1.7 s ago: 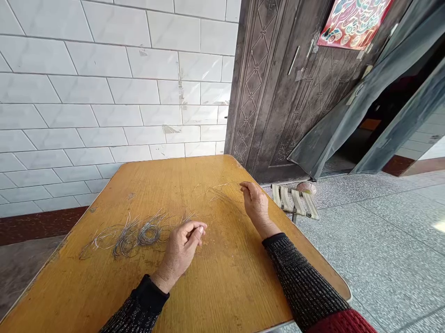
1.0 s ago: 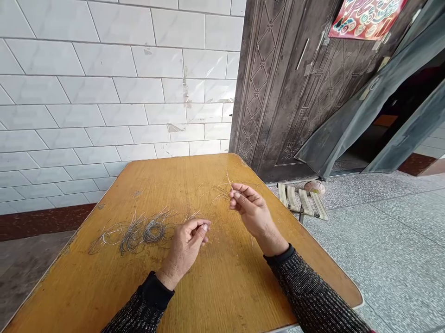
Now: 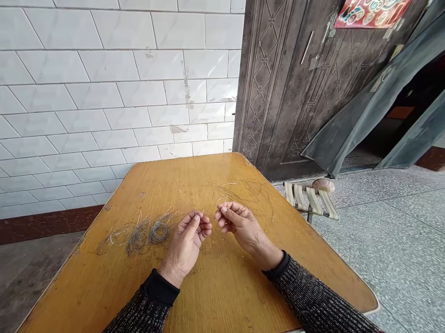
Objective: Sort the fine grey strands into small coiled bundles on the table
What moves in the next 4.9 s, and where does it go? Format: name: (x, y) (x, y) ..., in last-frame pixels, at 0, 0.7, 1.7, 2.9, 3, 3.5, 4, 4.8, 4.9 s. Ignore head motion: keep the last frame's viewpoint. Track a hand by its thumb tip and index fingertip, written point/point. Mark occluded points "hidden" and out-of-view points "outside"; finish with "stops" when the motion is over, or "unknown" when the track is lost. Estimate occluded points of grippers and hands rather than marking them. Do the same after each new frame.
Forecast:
thin grey wire strand: (211, 216) (198, 212) (210, 222) (211, 224) stops
left hand: (202, 217)/(203, 218) (203, 220)/(205, 211) (208, 225)/(214, 216) (213, 229)/(220, 230) (213, 229)/(220, 232) (209, 226)/(210, 224) (211, 233)/(211, 227) (207, 229)/(206, 225) (206, 227)/(206, 225)
right hand: (222, 208)/(219, 210) (222, 219)/(210, 212) (219, 227)/(213, 221) (220, 225)/(215, 223) (219, 223)/(216, 224) (215, 219)/(217, 222) (215, 219)/(218, 224) (219, 220)/(217, 221) (219, 221)/(217, 222)

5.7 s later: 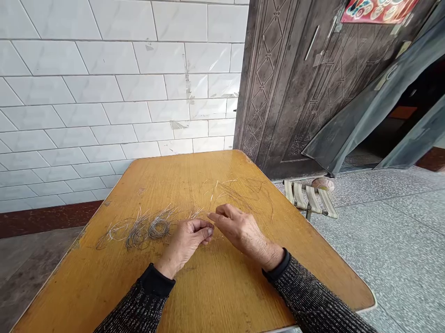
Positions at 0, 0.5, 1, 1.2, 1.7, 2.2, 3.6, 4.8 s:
left hand: (215, 228)/(215, 235) (216, 229)/(213, 235) (213, 227)/(212, 230) (212, 226)/(211, 229) (214, 227)/(214, 229) (215, 228)/(216, 225) (212, 227)/(211, 231) (212, 226)/(215, 228)
right hand: (219, 222)/(211, 218) (222, 220)/(213, 216) (220, 219)/(216, 216) (220, 219)/(216, 215) (220, 217)/(216, 212) (222, 217)/(218, 215) (218, 226)/(214, 224) (217, 219)/(219, 209)

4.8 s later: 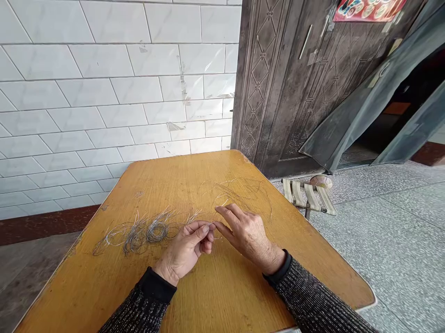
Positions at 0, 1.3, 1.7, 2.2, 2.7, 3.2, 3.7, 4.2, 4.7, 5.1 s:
left hand: (210, 228)/(214, 230) (203, 222)/(206, 219) (205, 223)/(205, 220) (205, 223)/(205, 222) (206, 223)/(204, 227) (206, 224)/(207, 220) (205, 223)/(204, 221) (202, 225)/(203, 223) (201, 224)/(202, 227) (200, 222)/(200, 229)
right hand: (215, 221)/(217, 210) (217, 216)/(221, 227) (218, 214)/(221, 226) (209, 234)/(207, 230) (208, 232)/(210, 233) (212, 226)/(214, 231) (211, 228)/(213, 232) stops

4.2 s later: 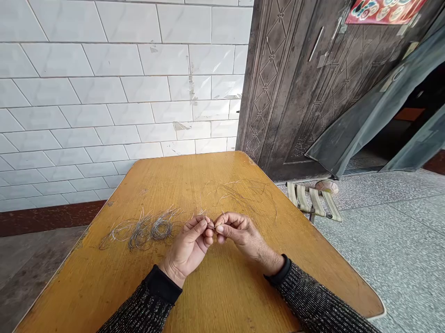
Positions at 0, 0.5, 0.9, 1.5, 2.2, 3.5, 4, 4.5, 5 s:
thin grey wire strand: (211, 223) (212, 223) (211, 222) (210, 219) (214, 218) (202, 230) hidden hidden hidden
left hand: (208, 224)/(208, 223) (206, 223)/(207, 226) (206, 221)/(206, 228) (207, 219)/(206, 217) (209, 220)/(211, 219) (189, 209)/(188, 207) (205, 218)/(207, 217) (211, 222)/(213, 223) (211, 223)/(214, 224)
right hand: (217, 228)/(217, 231) (219, 230)/(218, 233) (218, 230)/(217, 235) (218, 227)/(215, 220) (224, 213)/(226, 224) (211, 229)/(211, 236) (260, 195)/(256, 196) (255, 197)/(253, 200) (253, 197)/(250, 198)

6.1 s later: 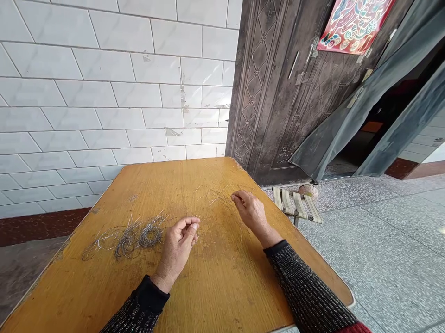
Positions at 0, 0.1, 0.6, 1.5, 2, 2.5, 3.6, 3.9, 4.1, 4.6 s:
thin grey wire strand: (232, 198) (231, 199) (231, 203) (208, 223) (201, 225) (202, 226) (203, 219) (203, 220) (202, 219) (204, 225)
left hand: (197, 224)/(200, 223) (190, 221)/(193, 215) (194, 222)/(197, 218) (202, 227)/(202, 225) (200, 225)/(199, 222) (201, 226)/(202, 223) (203, 228)/(207, 219) (204, 230)/(207, 219) (203, 233)/(207, 219) (203, 234)/(209, 223)
right hand: (234, 196)/(232, 199) (233, 198)/(231, 201) (236, 204)/(231, 200) (217, 212)/(214, 215) (213, 218)/(207, 218) (212, 218)/(207, 226) (216, 226)/(206, 220) (216, 227)/(203, 223) (215, 228)/(203, 224) (215, 231)/(204, 229)

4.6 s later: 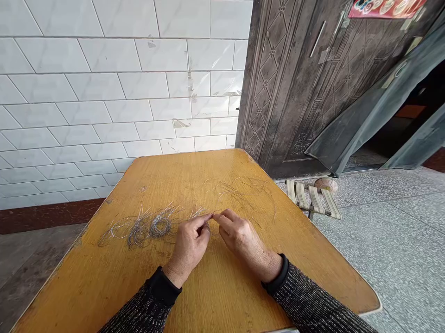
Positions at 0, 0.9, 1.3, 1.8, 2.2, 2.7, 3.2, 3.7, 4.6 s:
left hand: (211, 227)/(217, 216) (206, 231)/(216, 235) (206, 234)/(216, 237) (214, 230)/(221, 238) (218, 229)/(217, 236) (207, 219)/(208, 218) (209, 219)/(211, 223) (213, 223)/(214, 228) (213, 229)/(213, 226)
right hand: (223, 224)/(212, 222) (223, 227)/(216, 228) (223, 227)/(214, 225) (221, 228)/(216, 227) (219, 227)/(210, 224) (213, 224)/(215, 223) (217, 218)/(218, 221) (219, 215)/(222, 221) (219, 219)/(213, 211)

